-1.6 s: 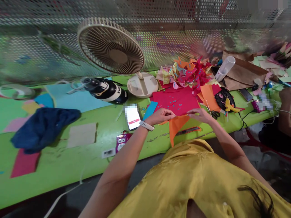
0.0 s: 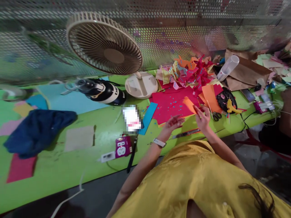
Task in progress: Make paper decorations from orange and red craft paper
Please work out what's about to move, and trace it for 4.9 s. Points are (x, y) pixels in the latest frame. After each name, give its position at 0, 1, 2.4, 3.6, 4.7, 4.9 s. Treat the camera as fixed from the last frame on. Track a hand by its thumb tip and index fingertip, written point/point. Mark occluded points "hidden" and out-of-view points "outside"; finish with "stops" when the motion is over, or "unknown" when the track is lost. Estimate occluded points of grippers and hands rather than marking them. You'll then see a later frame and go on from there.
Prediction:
folded orange paper: (190, 105) (184, 112) (182, 109) stops
black-handled scissors: (215, 114) (216, 114) (191, 127) stops
left hand: (181, 124)/(181, 117) (184, 119)/(183, 120) (185, 116)/(183, 117) stops
right hand: (196, 112)/(192, 109) (218, 119)/(220, 117) (190, 126)/(194, 132) stops

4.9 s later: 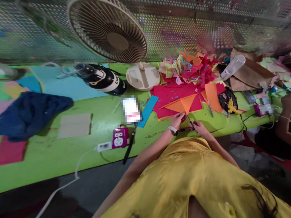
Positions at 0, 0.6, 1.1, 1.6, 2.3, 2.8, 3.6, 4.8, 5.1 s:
left hand: (186, 112)/(184, 115) (185, 113)/(184, 114) (185, 114)/(183, 115) (185, 113)/(183, 115) (184, 111)/(182, 115) (183, 111)/(180, 116) (184, 112)/(181, 117) (184, 114)/(181, 105) (184, 114)/(181, 105)
right hand: (188, 123)/(192, 127) (188, 122)/(192, 128) (187, 121)/(192, 125) (186, 120)/(191, 124) (186, 119)/(190, 123) stops

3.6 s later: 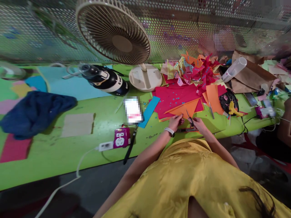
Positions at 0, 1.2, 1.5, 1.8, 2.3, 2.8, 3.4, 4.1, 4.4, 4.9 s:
left hand: (185, 113)/(182, 118) (185, 115)/(182, 107) stops

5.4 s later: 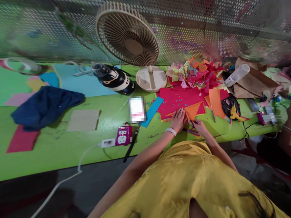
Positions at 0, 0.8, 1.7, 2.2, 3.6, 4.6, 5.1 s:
folded orange paper: (191, 110) (188, 114) (188, 113) (185, 113) stops
black-handled scissors: (191, 122) (216, 118) stops
left hand: (186, 118)/(185, 111) (184, 125)/(184, 113) (181, 118)/(183, 117) (177, 114)/(176, 113) (184, 119)/(182, 110) (181, 120)/(182, 113) (181, 120)/(183, 114)
right hand: (189, 121)/(192, 125) (217, 122)/(219, 124) (193, 118)/(194, 120) (192, 119)/(187, 112) (188, 114)/(188, 116) (187, 111)/(187, 113) (187, 111)/(188, 113)

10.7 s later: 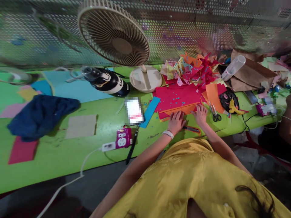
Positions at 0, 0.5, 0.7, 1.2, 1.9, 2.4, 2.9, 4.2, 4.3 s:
left hand: (185, 121)/(184, 113) (184, 121)/(184, 113) (185, 121)/(184, 113) (182, 117)/(182, 114) (183, 116)/(178, 121) (175, 118)/(177, 111) (174, 120)/(177, 111) (178, 118)/(179, 111) (178, 119)/(179, 111)
right hand: (194, 110)/(196, 105) (187, 114)/(190, 115) (192, 113)/(195, 114) (187, 114)/(191, 115) (188, 114)/(191, 116) (187, 116)/(190, 118) (184, 118)/(184, 118) (181, 111)/(182, 115) (182, 111)/(182, 116)

